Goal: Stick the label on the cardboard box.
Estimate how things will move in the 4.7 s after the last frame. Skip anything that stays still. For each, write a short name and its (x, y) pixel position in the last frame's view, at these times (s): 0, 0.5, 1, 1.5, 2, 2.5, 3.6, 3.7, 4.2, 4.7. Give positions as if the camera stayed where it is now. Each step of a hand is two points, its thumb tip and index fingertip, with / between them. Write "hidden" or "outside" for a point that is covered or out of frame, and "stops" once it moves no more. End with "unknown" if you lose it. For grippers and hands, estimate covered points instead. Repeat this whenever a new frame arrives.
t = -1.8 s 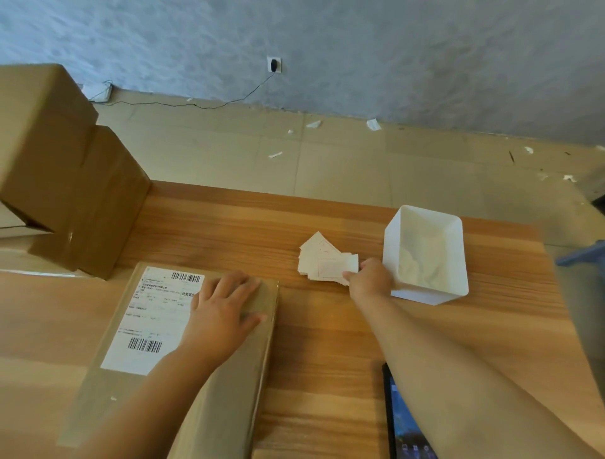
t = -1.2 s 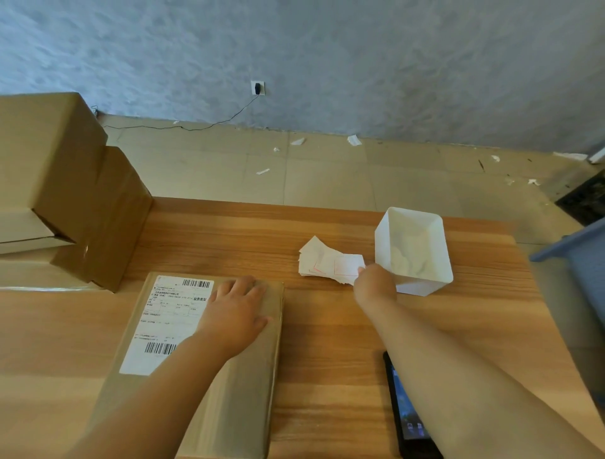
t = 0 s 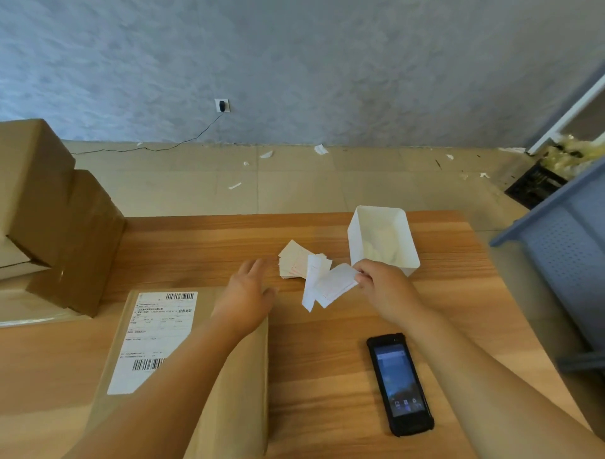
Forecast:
white label with red print: (336, 284) (357, 291) (316, 275) (262, 327) (230, 339) (223, 347) (202, 367) (215, 350) (344, 309) (428, 279)
white label with red print: (313, 282) (282, 305) stops
label backing paper: hidden hidden hidden hidden hidden hidden hidden (206, 381) (272, 320) (370, 256)
left hand: (275, 284)/(274, 254) (297, 297)/(299, 286) (282, 288)/(290, 292) (224, 333)/(229, 339) (184, 345)/(182, 353) (175, 355)/(180, 364) (196, 352)/(199, 368) (196, 348)/(196, 365) (228, 321)/(237, 329) (364, 243)/(366, 251)
right hand: (356, 273)/(353, 282) (378, 275)/(374, 277) (334, 281)/(329, 281) (248, 310)/(256, 278) (220, 313)/(219, 319) (219, 317)/(215, 324) (212, 341)/(199, 350) (229, 330)/(219, 340) (380, 302)/(370, 304) (445, 271)/(438, 278)

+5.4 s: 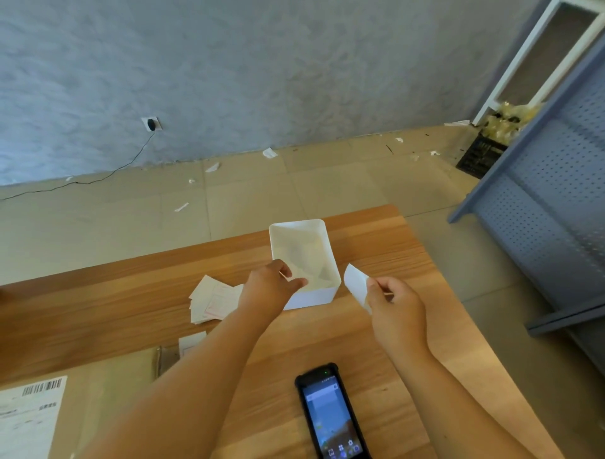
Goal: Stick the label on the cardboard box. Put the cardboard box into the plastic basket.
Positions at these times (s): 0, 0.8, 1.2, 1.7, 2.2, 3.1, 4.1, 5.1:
taped flat cardboard box: (66, 416) (66, 416) (66, 416) (66, 416) (66, 416) (66, 416) outside outside
white label with red print: (358, 286) (231, 343) (149, 418) outside (110, 441) (114, 436) (113, 434) outside
left hand: (304, 278)/(290, 279) (198, 355)/(208, 369) (94, 429)/(101, 445) outside (62, 453)/(48, 456) (65, 455)/(74, 426) outside unknown
right hand: (371, 279)/(366, 286) (222, 379)/(224, 352) (171, 398)/(159, 391) (126, 454)/(116, 457) (136, 425)/(129, 423) (128, 431)/(135, 399) (140, 444)/(159, 408) outside

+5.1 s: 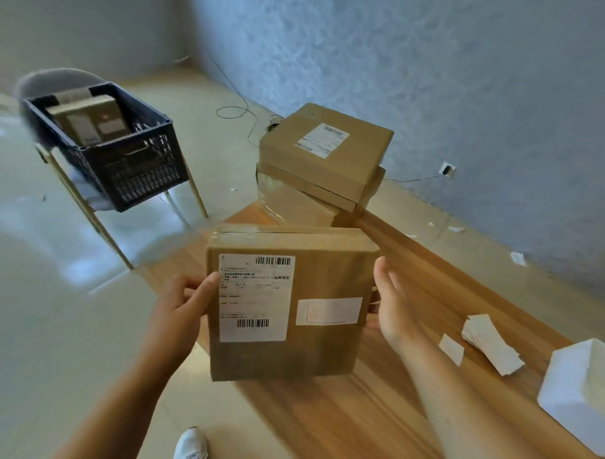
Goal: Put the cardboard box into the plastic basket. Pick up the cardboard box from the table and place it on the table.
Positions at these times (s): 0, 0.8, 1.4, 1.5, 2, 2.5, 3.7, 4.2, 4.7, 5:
taped flat cardboard box: (291, 303) (118, 203) (124, 131) (123, 127) (129, 137) (126, 171) (129, 174) (132, 164) (132, 164) hidden
white label with red print: (329, 311) (64, 178) (76, 70) (74, 63) (87, 72) hidden (81, 91) hidden hidden hidden
left hand: (214, 274)/(216, 284) outside outside/(6, 67) outside/(6, 60) (27, 72)/(29, 73) (57, 105)/(53, 106) (48, 89)/(44, 93) (85, 96)/(83, 98) (152, 148)/(163, 148) (184, 195)/(197, 194)
right hand: (379, 259)/(367, 261) (119, 140)/(111, 157) (118, 55)/(102, 55) (112, 47)/(103, 56) (111, 56)/(113, 74) (119, 91)/(120, 98) (100, 80)/(107, 83) (131, 106)/(144, 110) (176, 176)/(192, 182) (209, 241)/(238, 245)

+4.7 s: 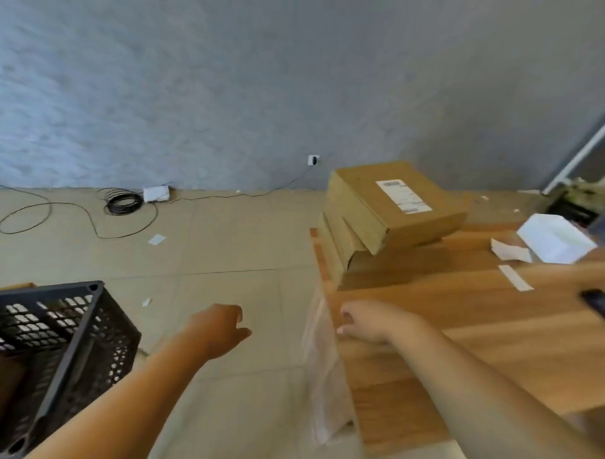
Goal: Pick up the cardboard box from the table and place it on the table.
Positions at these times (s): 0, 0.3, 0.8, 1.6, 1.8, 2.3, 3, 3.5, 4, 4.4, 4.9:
flat cardboard box with central shipping label: (397, 203) (397, 203) (397, 203) (424, 195) (462, 193) (546, 281) (527, 342) (542, 327) (525, 329) (534, 323) (537, 317)
left hand: (252, 324)/(242, 314) (378, 333)/(366, 322) (399, 261)/(396, 264) (405, 216)/(414, 214) (449, 234)/(428, 220) (537, 328)/(514, 305) (500, 366)/(499, 388) (527, 355)/(478, 336) (497, 336)/(476, 325) (509, 336)/(486, 318) (553, 304)/(536, 299)
right hand: (337, 326)/(342, 317) (470, 344)/(466, 326) (511, 276)/(511, 268) (463, 200)/(457, 205) (504, 211)/(501, 205) (580, 290)/(570, 293) (532, 317)/(509, 278) (580, 346)/(591, 347) (565, 331)/(558, 313) (575, 333)/(573, 326) outside

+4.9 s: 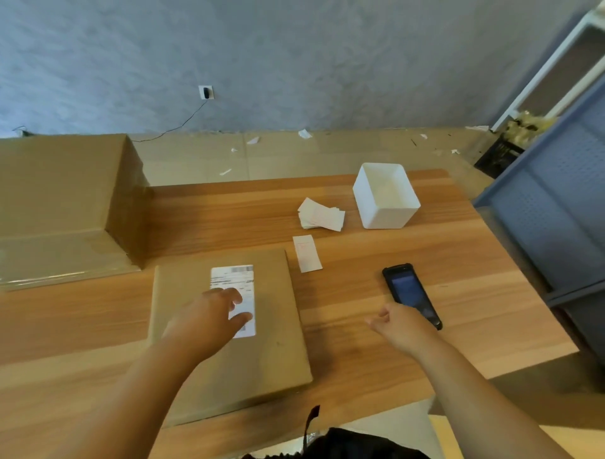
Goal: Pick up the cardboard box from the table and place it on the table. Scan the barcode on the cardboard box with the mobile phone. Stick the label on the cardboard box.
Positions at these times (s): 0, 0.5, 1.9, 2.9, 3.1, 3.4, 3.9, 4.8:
black mobile phone: (411, 295) (403, 299) (309, 315) (381, 305) (406, 307) (413, 295) (405, 276) (405, 276)
left hand: (250, 308)/(243, 298) (322, 288)/(312, 284) (211, 335)/(190, 297) (256, 307)/(248, 296) (290, 298)/(284, 286) (313, 286)/(302, 279) (282, 284)/(274, 280) (260, 306)/(252, 283)
right hand: (365, 315)/(378, 312) (383, 307)/(425, 277) (328, 344)/(312, 301) (364, 322)/(389, 297) (385, 317)/(413, 300) (384, 311)/(415, 292) (342, 265)/(352, 266) (329, 263)/(326, 255)

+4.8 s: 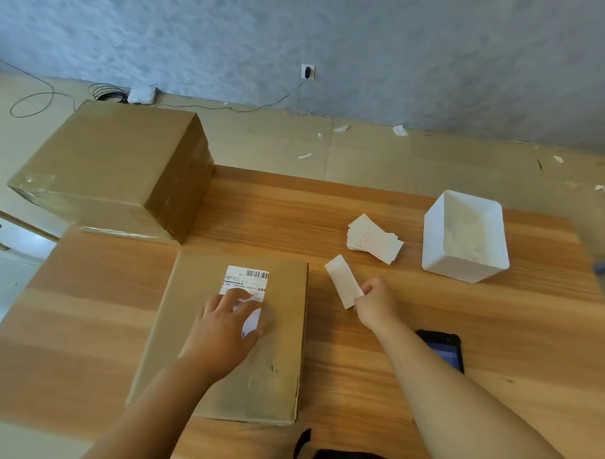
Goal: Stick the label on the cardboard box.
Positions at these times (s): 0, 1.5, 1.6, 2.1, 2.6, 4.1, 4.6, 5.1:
white label with red print: (344, 281) (289, 307) (291, 308) (264, 293) (260, 294) (526, 293) (545, 295) (492, 267)
label backing paper: hidden hidden hidden hidden hidden (475, 240) (469, 223) hidden
left hand: (262, 327)/(263, 299) (239, 293)/(241, 302) (242, 293)/(243, 303) (247, 287)/(247, 295) (248, 288)/(254, 298) (468, 224)/(473, 233) (476, 234)/(462, 238) (462, 253)/(461, 268)
right hand: (361, 298)/(360, 289) (283, 286)/(280, 284) (283, 286)/(281, 283) (266, 281)/(254, 282) (273, 279)/(259, 285) (547, 292)/(538, 297) (566, 292)/(558, 297) (499, 267)/(497, 276)

